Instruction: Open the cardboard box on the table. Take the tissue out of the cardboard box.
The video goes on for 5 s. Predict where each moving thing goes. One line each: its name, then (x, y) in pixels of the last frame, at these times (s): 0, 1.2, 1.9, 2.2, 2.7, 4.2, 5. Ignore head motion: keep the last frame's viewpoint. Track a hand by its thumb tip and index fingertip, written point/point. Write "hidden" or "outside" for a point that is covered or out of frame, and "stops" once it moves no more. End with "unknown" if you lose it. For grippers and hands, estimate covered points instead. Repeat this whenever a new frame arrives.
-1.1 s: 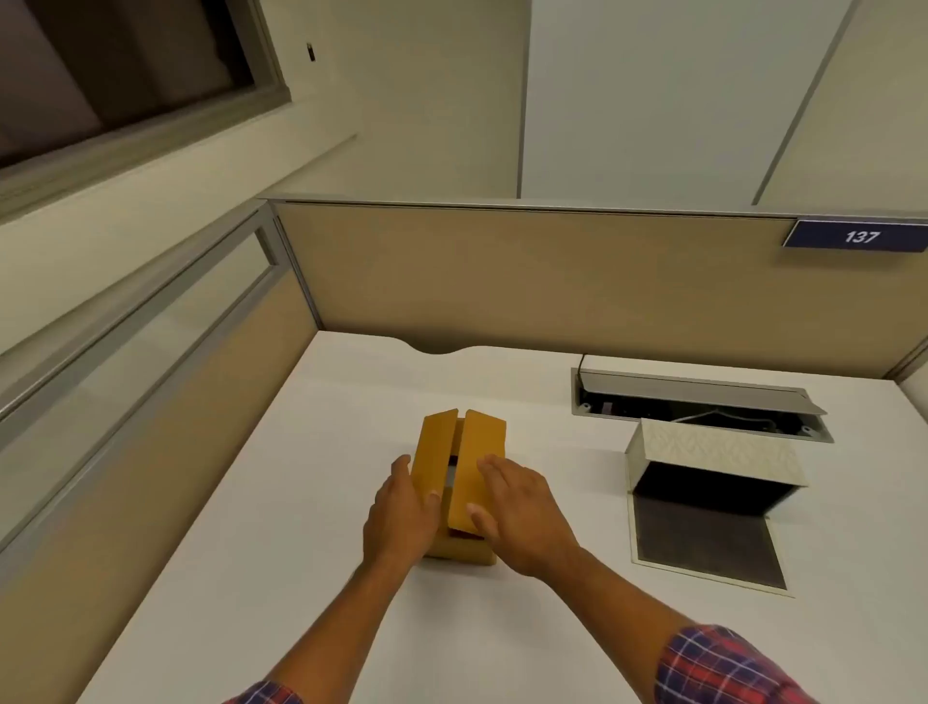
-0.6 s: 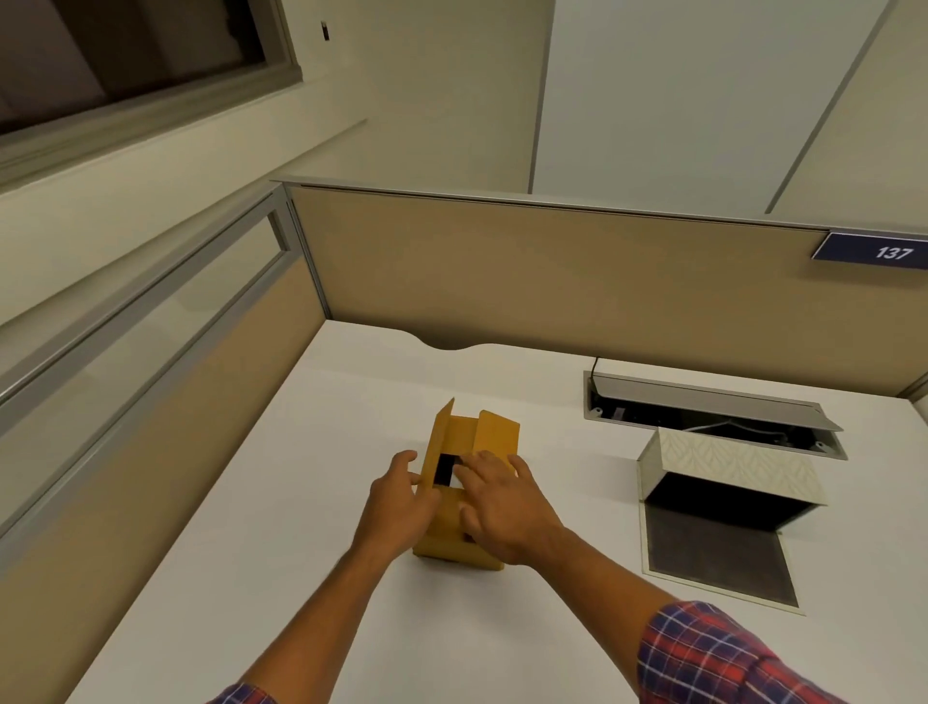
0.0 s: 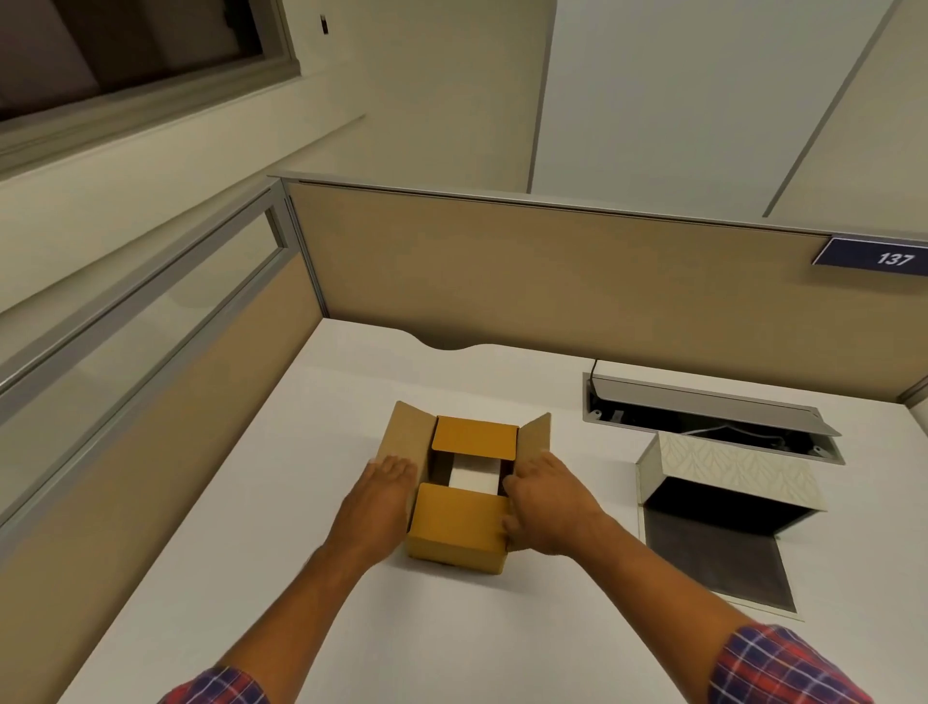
brown cardboard box: (465, 494) (463, 508) (464, 512) (464, 506) (465, 503) (459, 502) (444, 495)
stack of white tissues: (473, 480) (473, 480) (473, 480) (473, 480) (475, 490) (470, 476) (562, 481)
left hand: (392, 499)/(409, 455) (421, 566)/(412, 463) (435, 553)/(415, 460) (475, 483)/(448, 442) (497, 489)/(461, 490) (477, 448)/(478, 468) (561, 463)/(557, 457)
right hand: (500, 518)/(516, 500) (474, 469)/(484, 415) (483, 459)/(493, 422) (488, 469)/(501, 422) (501, 518)/(518, 465) (522, 507)/(529, 462) (578, 546)/(616, 503)

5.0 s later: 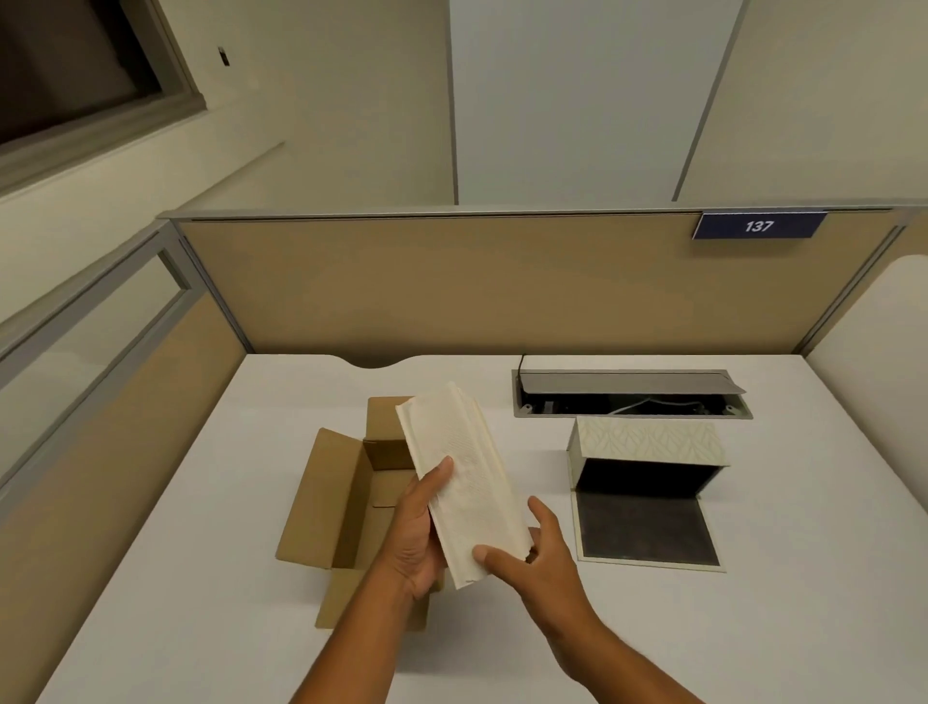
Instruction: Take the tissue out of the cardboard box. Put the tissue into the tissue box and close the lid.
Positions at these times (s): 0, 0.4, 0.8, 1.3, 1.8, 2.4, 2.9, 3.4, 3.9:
stack of white tissues: (464, 483) (587, 492) (669, 519) (656, 502) (651, 497) (654, 502) (654, 502) hidden hidden
cream patterned tissue box: (645, 467) (645, 467) (645, 467) (645, 467) (645, 467) (648, 463) (658, 479) (665, 503) (657, 518)
left hand: (461, 466)/(467, 460) (558, 464)/(567, 451) (608, 508)/(604, 510) (609, 493)/(591, 510) (605, 481)/(578, 498) (594, 460)/(578, 453) (596, 466)/(590, 464) (602, 494)/(607, 506) (610, 525)/(594, 535)
right hand: (479, 545)/(527, 495) (643, 540)/(635, 529) (734, 525)/(726, 536) (714, 490)/(709, 501) (705, 483)/(702, 493) (728, 457)/(724, 455) (744, 478)/(730, 479) (754, 527)/(737, 539) (742, 539)/(739, 583)

